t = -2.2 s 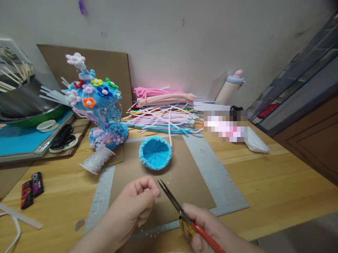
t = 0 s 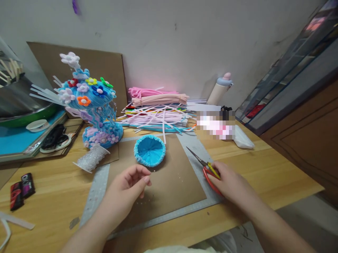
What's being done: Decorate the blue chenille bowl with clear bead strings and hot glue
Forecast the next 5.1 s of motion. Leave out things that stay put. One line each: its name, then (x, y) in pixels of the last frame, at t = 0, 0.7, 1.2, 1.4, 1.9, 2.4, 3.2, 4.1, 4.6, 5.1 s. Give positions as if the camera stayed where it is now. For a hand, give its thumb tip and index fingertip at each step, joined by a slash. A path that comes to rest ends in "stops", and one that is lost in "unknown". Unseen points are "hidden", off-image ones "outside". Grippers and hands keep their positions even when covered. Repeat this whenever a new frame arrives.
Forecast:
scissors with red and yellow handles: (206, 166) (201, 159) stops
white spool of clear bead string: (92, 158) (92, 158) (92, 158) (92, 158) (94, 157) (88, 169) (126, 183) (134, 179) (139, 189) (145, 194)
short clear bead strand: (147, 191) (152, 192) (156, 193) (158, 193) hidden hidden (178, 205) (182, 195) (185, 196) hidden
left hand: (152, 177)/(149, 177) (140, 172)/(140, 155) (159, 190)/(166, 187) (116, 172)/(117, 167) (90, 160)/(83, 152) (85, 163)/(105, 160) (131, 179)/(127, 172) (144, 184)/(151, 181) (142, 168)/(147, 169) (102, 147)/(109, 143)
right hand: (205, 173)/(210, 175) (190, 168)/(189, 171) (179, 157)/(179, 158) (166, 173)/(162, 175) (150, 239)/(152, 223) (154, 221)/(156, 219) (155, 179)/(160, 185) (166, 164)/(170, 171) (165, 160)/(162, 176) (155, 170)/(151, 176)

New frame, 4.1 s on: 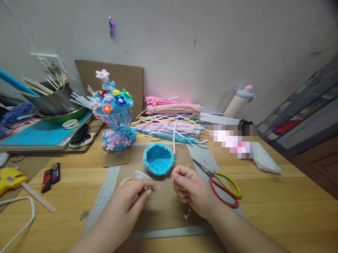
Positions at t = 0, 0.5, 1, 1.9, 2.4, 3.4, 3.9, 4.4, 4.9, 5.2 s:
white spool of clear bead string: (140, 184) (145, 195) (149, 202) (145, 206) (146, 209) (160, 218) (162, 219) (162, 220) (163, 217) (163, 217)
short clear bead strand: (186, 211) (189, 212) hidden hidden hidden hidden hidden hidden (165, 186) (171, 185)
left hand: (149, 190)/(156, 189) (149, 175)/(154, 177) (117, 149)/(123, 147) (132, 163)/(129, 159) (148, 180)/(149, 177) (158, 196)/(160, 200) (159, 195)/(167, 186) (159, 193)/(164, 196) (156, 186)/(154, 198) (155, 185)/(154, 195)
right hand: (172, 175)/(176, 183) (172, 171)/(167, 186) (161, 179)/(156, 183) (144, 173)/(144, 179) (142, 175)/(146, 183) (164, 189)/(164, 196) (164, 190)/(162, 197) (162, 192)/(162, 198) (174, 185)/(171, 189) (187, 180)/(178, 180)

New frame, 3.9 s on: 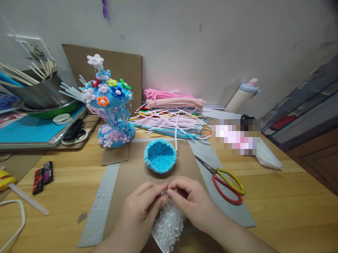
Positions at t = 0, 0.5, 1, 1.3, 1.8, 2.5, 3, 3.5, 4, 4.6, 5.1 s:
short clear bead strand: hidden hidden (168, 186) (175, 185) (177, 186) (177, 187) (178, 182) (181, 179) (181, 182) stops
left hand: (163, 196)/(171, 186) (163, 194)/(167, 196) (160, 187)/(157, 199) (159, 185)/(157, 196) (159, 183)/(156, 193) (158, 182)/(155, 192) (158, 181)/(154, 190) (160, 184)/(156, 195) (158, 182)/(158, 191) (158, 184)/(158, 199) (157, 186)/(160, 198)
right hand: (168, 191)/(166, 197) (166, 192)/(166, 199) (179, 185)/(175, 189) (193, 180)/(183, 179) (199, 182)/(190, 179) (198, 185)/(198, 183) (201, 182)/(201, 181) (205, 173)/(211, 171) (207, 177)/(210, 175) (212, 171)/(217, 170) (214, 173)/(220, 170)

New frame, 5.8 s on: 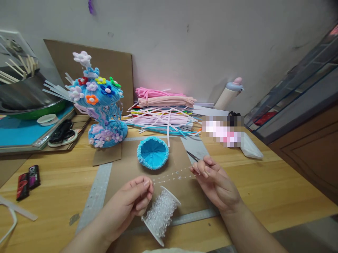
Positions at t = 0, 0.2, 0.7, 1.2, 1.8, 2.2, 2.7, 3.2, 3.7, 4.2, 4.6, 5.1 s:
white spool of clear bead string: (161, 214) (161, 214) (161, 214) (161, 214) (161, 214) (161, 210) (160, 201) (162, 201) (158, 194) (153, 194) (153, 200) (161, 205)
short clear bead strand: (172, 174) (173, 176) (172, 182) (172, 190) (178, 202) (183, 211) (188, 207) (185, 193) (178, 201) (193, 199) (194, 195) (196, 195)
left hand: (152, 182)/(153, 193) (152, 183)/(153, 194) (150, 179)/(151, 191) (151, 179)/(151, 190) (152, 181)/(151, 192) (166, 226)/(163, 204) (155, 200)/(157, 198) (154, 203)/(158, 200) (148, 199)/(149, 195) (144, 193)/(144, 191) (144, 199)/(147, 194) (152, 202)/(158, 196)
right hand: (205, 167)/(210, 166) (203, 166)/(208, 167) (194, 177)/(201, 178) (190, 184)/(194, 183) (152, 185)/(147, 187) (168, 172)/(165, 175) (177, 176)/(177, 178) (189, 159)/(187, 161) (187, 202)/(184, 192) (205, 187)/(199, 186) (205, 176)/(200, 169) (198, 168)/(196, 170)

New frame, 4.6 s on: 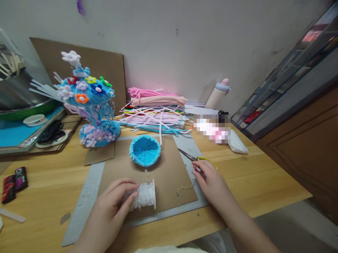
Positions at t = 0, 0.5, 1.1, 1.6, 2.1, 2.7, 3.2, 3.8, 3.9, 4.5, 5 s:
white spool of clear bead string: (143, 195) (152, 198) (146, 204) (149, 201) (149, 202) (148, 200) (147, 198) (142, 199) (140, 202) (137, 205) (144, 189)
left hand: (136, 194)/(138, 190) (142, 196)/(149, 191) (141, 197)/(146, 188) (142, 196)/(145, 187) (145, 194)/(149, 193) (146, 189)/(147, 194) (143, 178)/(143, 183) (136, 175)/(137, 179) (135, 175)/(137, 180) (128, 184)/(131, 189) (123, 201)/(130, 202)
right hand: (194, 171)/(190, 164) (188, 164)/(186, 166) (147, 192)/(144, 197) (150, 192)/(146, 193) (157, 191)/(151, 195) (156, 184)/(149, 187) (152, 175)/(149, 178) (149, 181)/(144, 181) (149, 186)/(144, 184) (138, 230)/(140, 198) (147, 218)/(154, 188)

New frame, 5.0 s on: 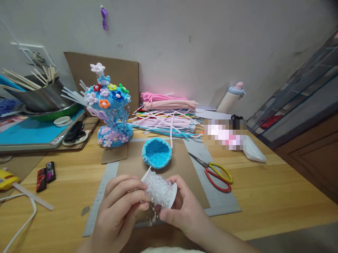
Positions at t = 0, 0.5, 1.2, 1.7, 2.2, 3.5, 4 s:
white spool of clear bead string: (159, 190) (157, 193) (159, 197) (175, 171) (171, 171) hidden (204, 147)
left hand: (140, 199)/(147, 200) (135, 210)/(142, 209) (138, 200)/(146, 200) (115, 185)/(122, 196) (154, 188)/(160, 183) (100, 190)/(96, 201) (120, 201)/(121, 208)
right hand: (163, 218)/(168, 189) (158, 227)/(167, 188) (161, 222)/(167, 194) (173, 191)/(184, 170) (171, 188)/(178, 169) unknown

